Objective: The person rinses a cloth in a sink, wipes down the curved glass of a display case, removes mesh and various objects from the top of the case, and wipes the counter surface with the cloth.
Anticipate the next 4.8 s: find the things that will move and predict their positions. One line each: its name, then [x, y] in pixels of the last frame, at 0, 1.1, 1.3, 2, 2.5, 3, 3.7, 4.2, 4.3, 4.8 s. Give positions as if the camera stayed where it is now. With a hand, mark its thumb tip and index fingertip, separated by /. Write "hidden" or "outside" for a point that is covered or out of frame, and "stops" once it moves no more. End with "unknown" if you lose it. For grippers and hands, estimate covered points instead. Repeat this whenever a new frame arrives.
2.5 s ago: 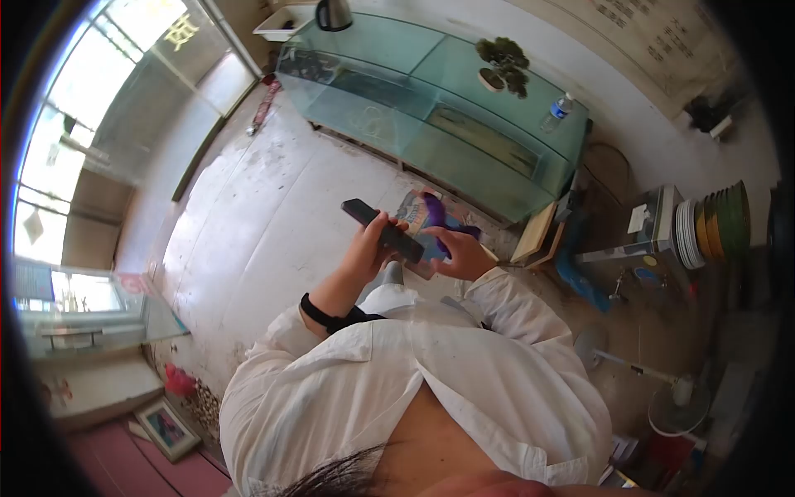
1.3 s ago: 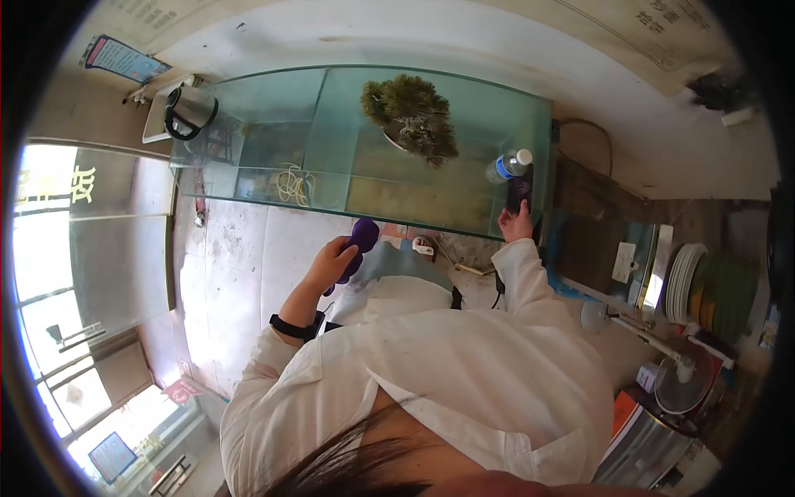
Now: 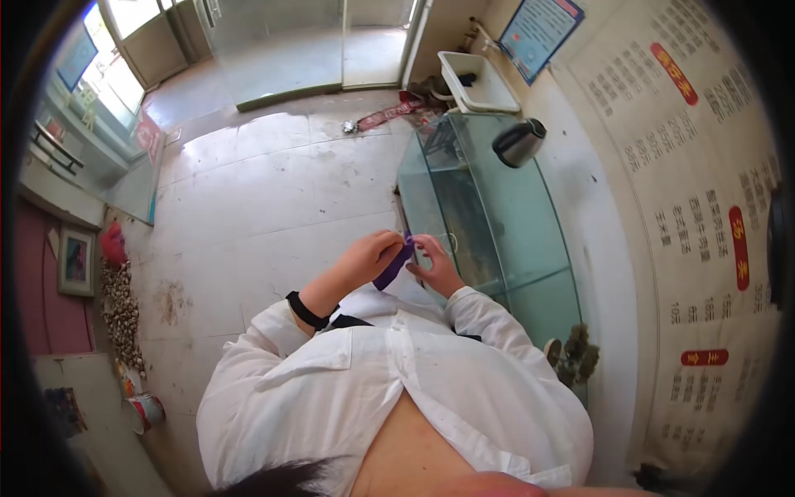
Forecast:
purple cloth: [394, 263] [359, 21] [368, 12] [418, 1] [450, 11] [475, 51] [474, 71] [480, 63] stops
left hand: [399, 244]/[402, 242] [342, 10]/[356, 15] outside/[366, 3] outside [450, 5]/[454, 13] [477, 46]/[479, 52] [474, 67]/[478, 70] [480, 61]/[481, 65] [480, 61]/[482, 65] [482, 54]/[482, 57]
right hand: [409, 263]/[414, 241] [390, 64]/[388, 64] [411, 54]/[410, 55] [461, 37]/[463, 38] [489, 41]/[496, 44] [491, 47]/[493, 44] [528, 81]/[523, 81] [483, 63]/[488, 66] [482, 51]/[486, 54] [485, 62]/[486, 67]

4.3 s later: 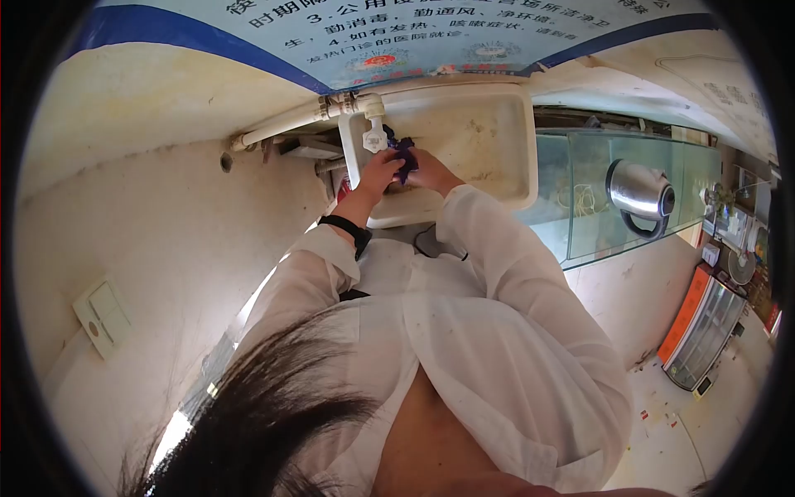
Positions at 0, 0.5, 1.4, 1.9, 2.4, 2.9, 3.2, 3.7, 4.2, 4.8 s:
purple cloth: [404, 160] [408, 157] [412, 148] [429, 153] [471, 133] [465, 140] [483, 131] [406, 154] [406, 150] [381, 159]
left hand: [398, 157]/[400, 149] [377, 154]/[382, 151] [451, 180]/[449, 175] [459, 184]/[457, 169] [487, 220]/[482, 217] [511, 276]/[516, 270] [487, 278]/[485, 269] [424, 208]/[425, 204] [389, 158]/[382, 142] [366, 164]/[355, 138]
right hand: [398, 171]/[393, 152] [409, 151]/[410, 142] [420, 159]/[423, 153] [452, 146]/[455, 144] [494, 129]/[492, 128] [488, 129]/[490, 132] [513, 121]/[508, 127] [409, 146]/[416, 132] [422, 126]/[407, 129] [383, 154]/[378, 148]

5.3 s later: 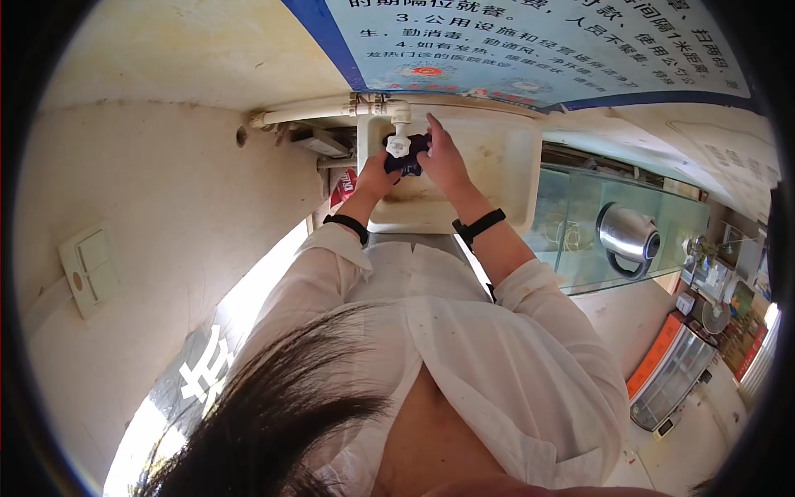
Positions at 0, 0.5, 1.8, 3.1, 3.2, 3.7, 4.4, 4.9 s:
purple cloth: [407, 157] [392, 165] [466, 185] [517, 167] [514, 168] [502, 184] [487, 204] [526, 304]
left hand: [399, 173]/[389, 147] [403, 168]/[393, 152] [467, 213]/[458, 144] [509, 175]/[504, 165] [512, 176]/[507, 164] [501, 176]/[489, 167] [478, 207]/[495, 181] [516, 288]/[525, 280]
right hand: [426, 149]/[429, 115] [399, 157]/[402, 137] [464, 179]/[468, 157] [545, 137]/[519, 149] [542, 133]/[521, 155] [505, 129]/[499, 142] [514, 198]/[513, 191] [548, 316]/[550, 310]

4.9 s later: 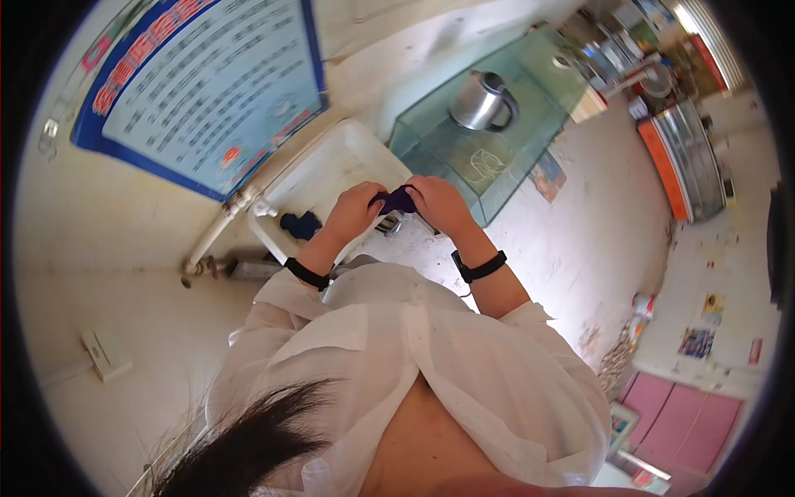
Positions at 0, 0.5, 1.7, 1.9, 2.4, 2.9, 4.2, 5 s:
purple cloth: [395, 200] [564, 272] [666, 250] [666, 248] [692, 216] [681, 166] [705, 169] [713, 209]
left hand: [383, 201]/[382, 191] [545, 270]/[545, 260] [654, 243]/[655, 241] [656, 230]/[658, 229] [671, 213]/[672, 210] [683, 163]/[681, 165] [706, 168]/[707, 169] [716, 163]/[716, 162]
right hand: [409, 187]/[409, 182] [587, 275]/[584, 273] [675, 269]/[674, 267] [673, 268]/[673, 266] [699, 206]/[700, 204] [695, 203]/[696, 200] [709, 198]/[709, 198] [713, 205]/[713, 206]

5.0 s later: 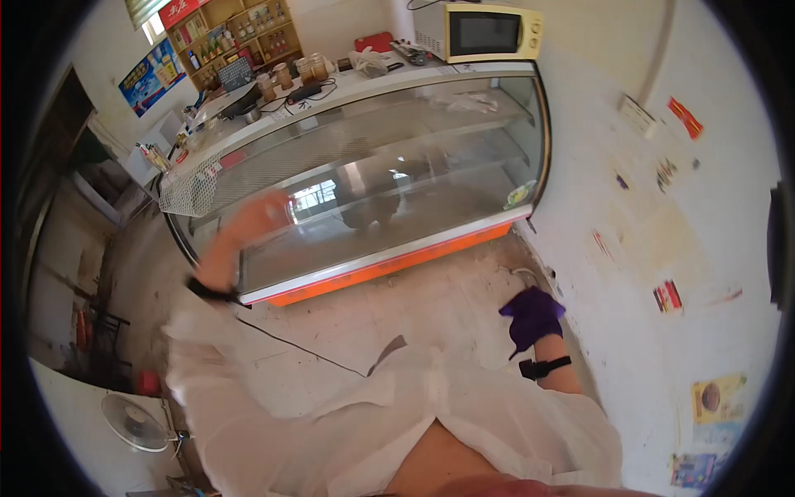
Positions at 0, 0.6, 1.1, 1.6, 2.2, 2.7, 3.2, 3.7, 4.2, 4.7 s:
purple cloth: [532, 318] [465, 139] [411, 114] [505, 90] [478, 81] [531, 78] [512, 75] [524, 73] [522, 72] [490, 65]
left hand: [287, 219]/[290, 202] [336, 132]/[333, 124] [341, 160]/[330, 138] [359, 145]/[341, 129] [393, 121]/[382, 107] [412, 102]/[401, 88] [411, 103]/[401, 90] [410, 104]/[401, 90] [401, 107]/[394, 93] [298, 133]/[284, 129]
right hand: [519, 300]/[521, 295] [454, 128]/[460, 125] [391, 121]/[389, 112] [496, 82]/[500, 75] [476, 76]/[474, 69] [523, 70]/[523, 62] [519, 65]/[517, 61] [513, 61]/[514, 58] [508, 65]/[509, 59] [477, 54]/[480, 53]

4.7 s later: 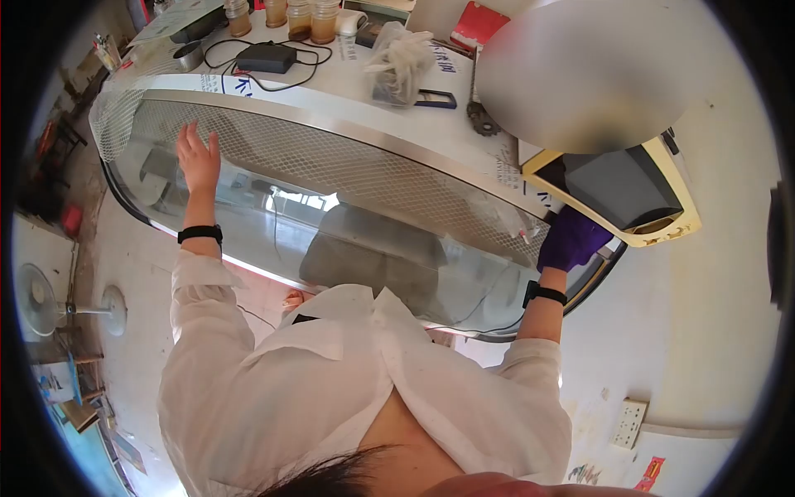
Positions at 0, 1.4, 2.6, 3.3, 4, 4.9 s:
purple cloth: [574, 239] [378, 159] [269, 150] [306, 192] [311, 124] [419, 176]
left hand: [216, 132]/[198, 118] [227, 141]/[217, 122] [302, 277]/[316, 273] [263, 145]/[286, 148] [298, 139]/[302, 123] [419, 202]/[427, 177]
right hand: [576, 205]/[581, 202] [386, 134]/[383, 108] [259, 136]/[270, 98] [348, 202]/[350, 189] [336, 115]/[363, 97] [446, 193]/[470, 175]

